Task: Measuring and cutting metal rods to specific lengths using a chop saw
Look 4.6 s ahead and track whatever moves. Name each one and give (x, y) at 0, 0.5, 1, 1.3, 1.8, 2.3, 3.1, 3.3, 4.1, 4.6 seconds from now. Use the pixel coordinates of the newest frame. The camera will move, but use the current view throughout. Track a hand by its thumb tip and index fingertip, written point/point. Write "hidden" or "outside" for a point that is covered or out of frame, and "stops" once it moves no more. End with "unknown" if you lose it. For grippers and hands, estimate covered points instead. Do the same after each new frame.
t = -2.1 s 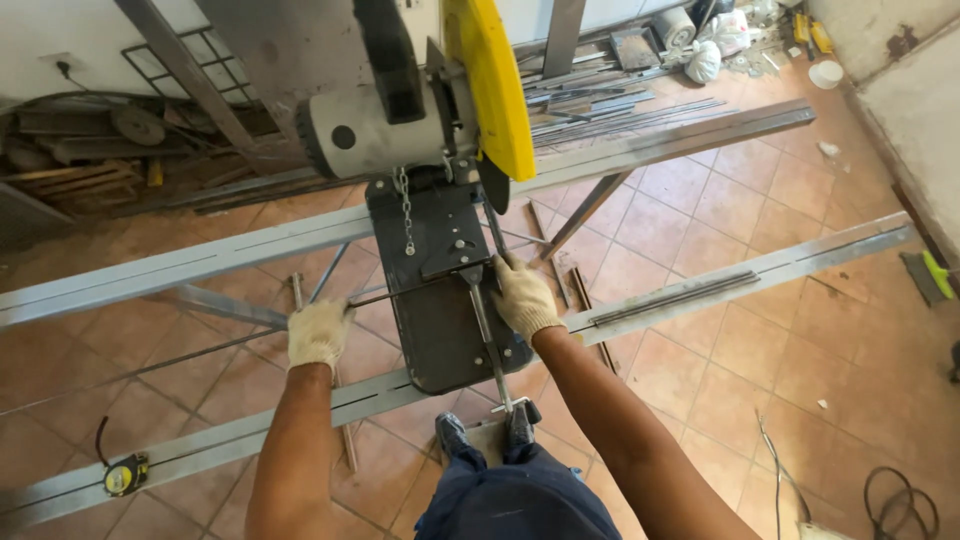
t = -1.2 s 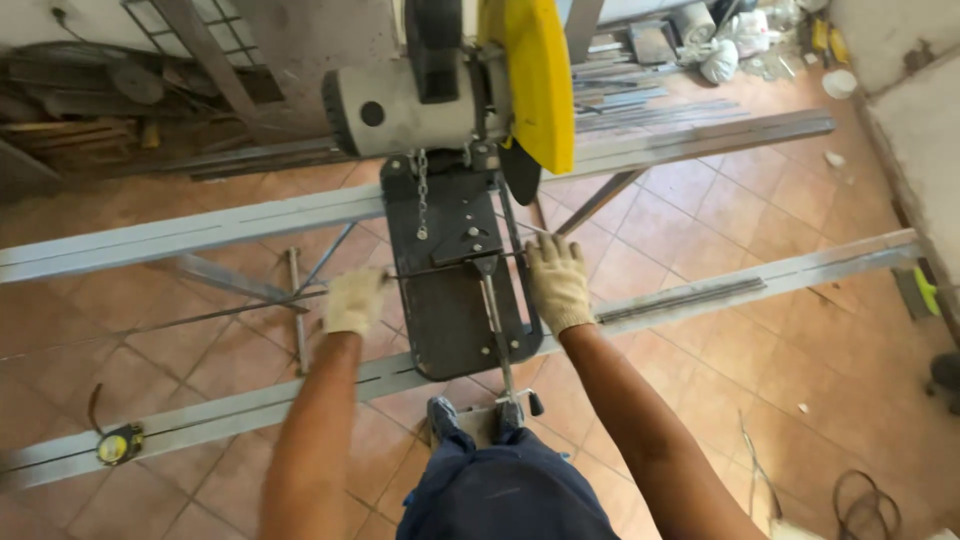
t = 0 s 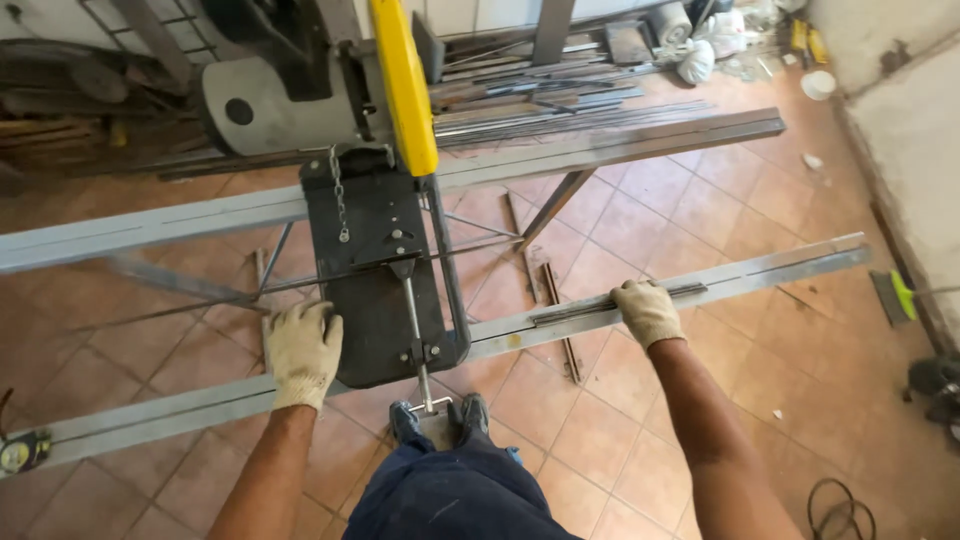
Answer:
long thin metal rod: (278, 289) (278, 289) (278, 289) (234, 299) (263, 294) (283, 289) (290, 289) (290, 284) (289, 286) (300, 281)
short metal rod: (622, 305) (620, 298) (478, 242) (457, 250) (480, 248) (480, 253) (483, 247) (482, 247) (515, 242) (528, 242)
left hand: (340, 316)/(330, 305) (353, 328)/(344, 315) (347, 290)/(339, 278) (294, 298)/(285, 288) (289, 290)/(291, 292) (313, 290)/(307, 283) (315, 289)/(307, 289) (318, 286)/(310, 285) (330, 283)/(312, 284) (331, 284)/(314, 283)
right hand: (628, 303)/(616, 298) (610, 292)/(622, 294) (478, 248)/(466, 241) (466, 255)/(454, 252) (497, 244)/(479, 244) (488, 248)/(476, 251) (491, 245)/(488, 247) (494, 244)/(489, 248) (519, 251)/(506, 242) (527, 242)/(526, 241)

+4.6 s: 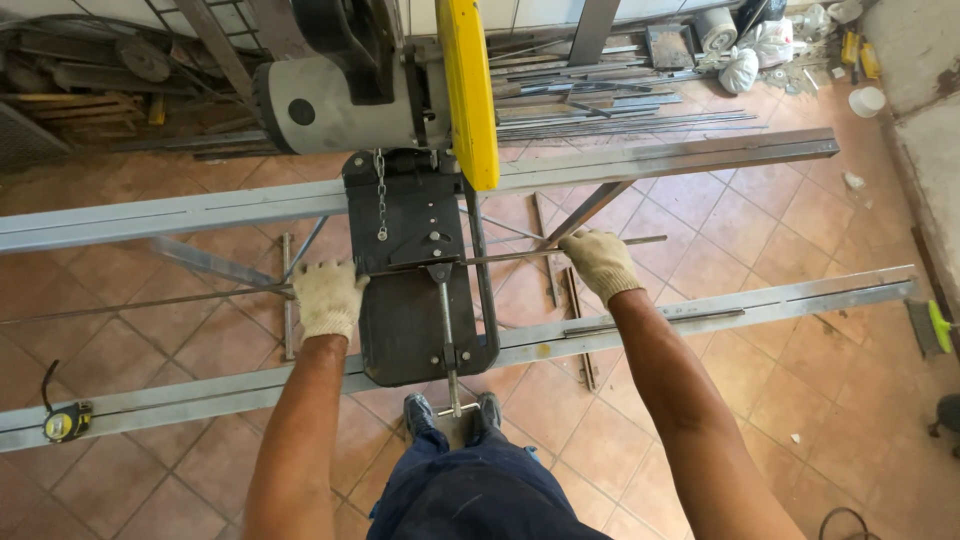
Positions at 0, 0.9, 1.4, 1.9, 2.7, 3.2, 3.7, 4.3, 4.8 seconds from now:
chop saw with yellow guard: (402, 154) (402, 154) (425, 170) (455, 190) (493, 236) (498, 242) stops
long thin metal rod: (345, 278) (352, 275) (378, 272) (403, 280) (458, 281) (466, 285) (465, 284) (471, 283) (473, 285)
left hand: (367, 279)/(351, 277) (391, 274)/(387, 269) unknown
right hand: (567, 251)/(564, 249) (579, 250)/(573, 249) (582, 248)/(572, 244) (577, 257)/(575, 252) (595, 256)/(582, 251) stops

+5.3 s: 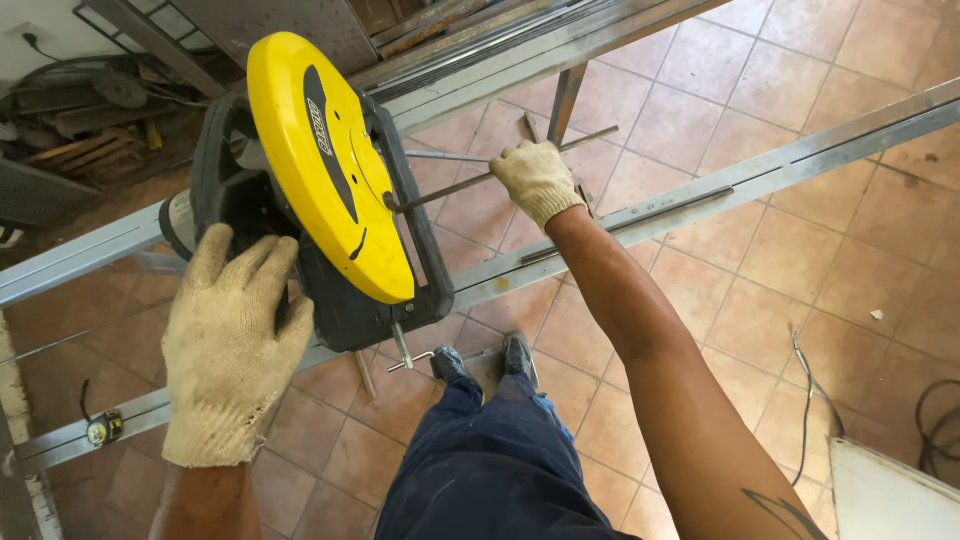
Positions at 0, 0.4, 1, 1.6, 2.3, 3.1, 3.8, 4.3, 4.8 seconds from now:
chop saw with yellow guard: (312, 195) (315, 197) (309, 197) (281, 209) (286, 207) (214, 231) (208, 243) stops
long thin metal rod: (322, 240) (321, 237) (320, 236) (222, 276) stops
short metal rod: (507, 170) (506, 170) (507, 168) (577, 165) (620, 225) hidden hidden hidden hidden
saw vise crank handle: (415, 360) (415, 360) (415, 360) (415, 360) (415, 360) (414, 356) (393, 366) (422, 355) (395, 377)
left hand: (292, 289)/(289, 247) (303, 302)/(298, 255) (304, 306)/(298, 257) (298, 305)/(291, 254) (302, 309)/(290, 261) (308, 317)/(308, 280) (315, 311)/(311, 281) stops
right hand: (520, 172)/(505, 171) (517, 173)/(504, 170) (522, 169)/(505, 167) (563, 180)/(558, 174) (615, 233)/(612, 224) (401, 383)/(420, 350) (363, 377)/(398, 348) (407, 356)/(420, 353) (374, 347)/(392, 346)

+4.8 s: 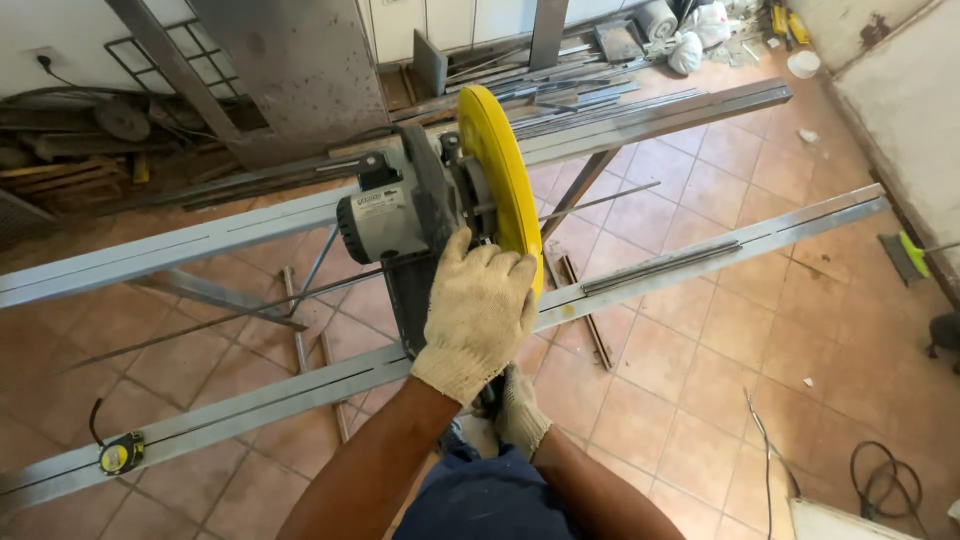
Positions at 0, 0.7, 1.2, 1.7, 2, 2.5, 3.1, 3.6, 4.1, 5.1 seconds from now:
chop saw with yellow guard: (447, 220) (451, 226) (435, 214) (449, 218) (459, 224) (457, 220) (421, 187) (399, 162) (431, 159) (443, 178)
saw vise crank handle: (490, 393) (508, 395) (511, 387) (508, 365) (500, 368) (507, 380) (512, 370) stops
left hand: (535, 288)/(532, 264) (536, 294)/(533, 269) (536, 288)/(525, 266) (537, 296)/(528, 266) (533, 306)/(529, 285) (486, 155)/(496, 154) (460, 80)/(458, 82) (375, 273)/(382, 263) (406, 300)/(394, 290) (415, 298)/(401, 288)
right hand: (486, 358)/(492, 362) (491, 364)/(510, 382) (481, 364)/(497, 365) (495, 368)/(499, 372) (494, 366)/(491, 355) (504, 366)/(497, 372) (524, 262)/(525, 260) (468, 87)/(478, 12) (479, 96)/(492, 6) (493, 83)/(517, 85)

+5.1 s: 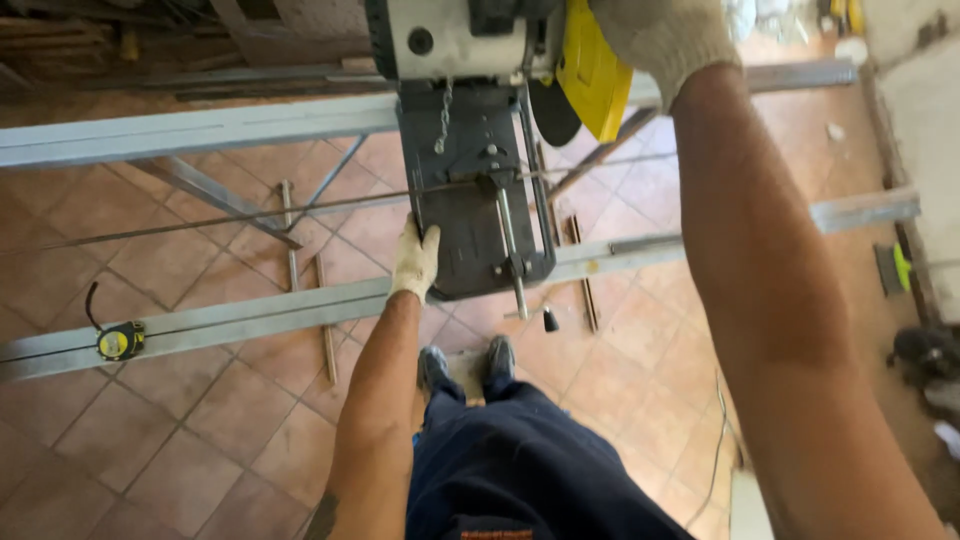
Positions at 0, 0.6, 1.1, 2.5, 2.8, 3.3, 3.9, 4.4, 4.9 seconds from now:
chop saw with yellow guard: (495, 98) (495, 88) (512, 62) (613, 104) (602, 109) (589, 114) (580, 118) (578, 127) (557, 132)
long thin metal rod: (390, 197) (390, 197) (390, 197) (390, 197) (545, 170) (433, 184) (442, 188) (451, 186) (457, 188)
left hand: (438, 228)/(421, 216) outside outside (653, 70)/(600, 92) (611, 127)/(578, 87) (584, 148)/(537, 99) (571, 160)/(518, 108) (565, 170)/(519, 119) (550, 184)/(534, 131)
right hand: outside (557, 26)/outside outside (639, 165)/(646, 138) (596, 179)/(599, 158) (571, 172)/(570, 169) stops

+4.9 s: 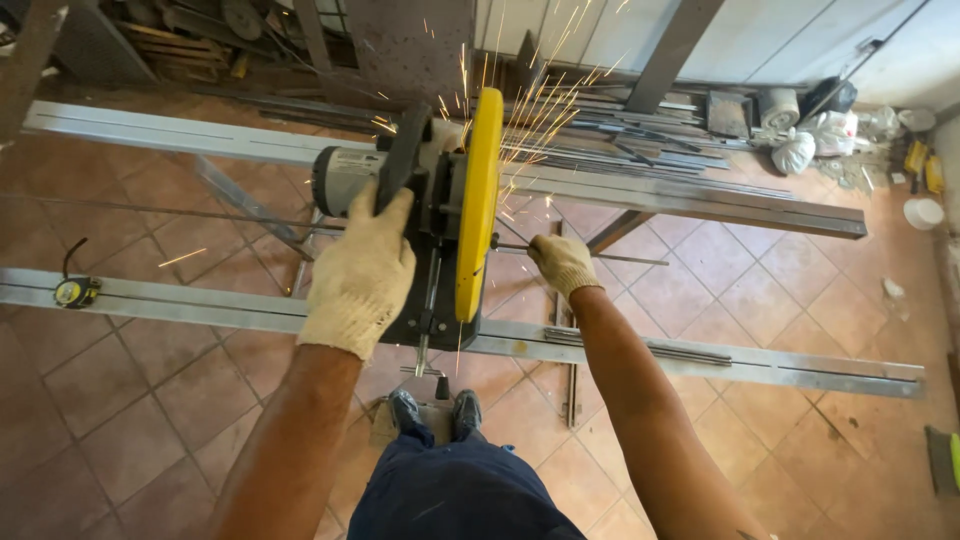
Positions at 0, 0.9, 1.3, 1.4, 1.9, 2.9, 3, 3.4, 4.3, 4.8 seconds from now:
left hand: (403, 247)/(411, 197) (403, 252)/(409, 206) (401, 247)/(375, 196) stops

